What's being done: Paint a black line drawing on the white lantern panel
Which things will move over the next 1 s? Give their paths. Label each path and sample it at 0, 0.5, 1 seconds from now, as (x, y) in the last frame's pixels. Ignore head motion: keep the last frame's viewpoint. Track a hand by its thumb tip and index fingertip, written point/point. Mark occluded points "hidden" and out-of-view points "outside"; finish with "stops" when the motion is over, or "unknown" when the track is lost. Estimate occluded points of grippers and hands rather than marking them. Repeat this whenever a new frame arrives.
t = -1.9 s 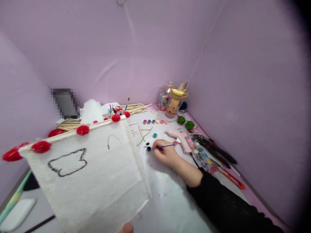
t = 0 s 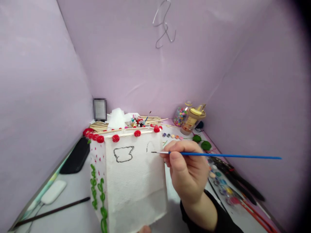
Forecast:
thin blue paintbrush: (216, 155) (215, 160) (235, 203)
right hand: (173, 151)/(169, 153) (179, 151)/(177, 148) (198, 192)/(193, 192)

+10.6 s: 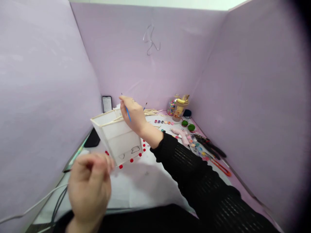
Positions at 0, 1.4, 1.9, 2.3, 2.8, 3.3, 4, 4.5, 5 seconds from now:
white paper lantern with red decorations: (121, 137) (120, 131) stops
thin blue paintbrush: (127, 110) (148, 145) stops
right hand: (121, 103)/(116, 99) (132, 143)/(125, 141) (127, 144)/(126, 146) stops

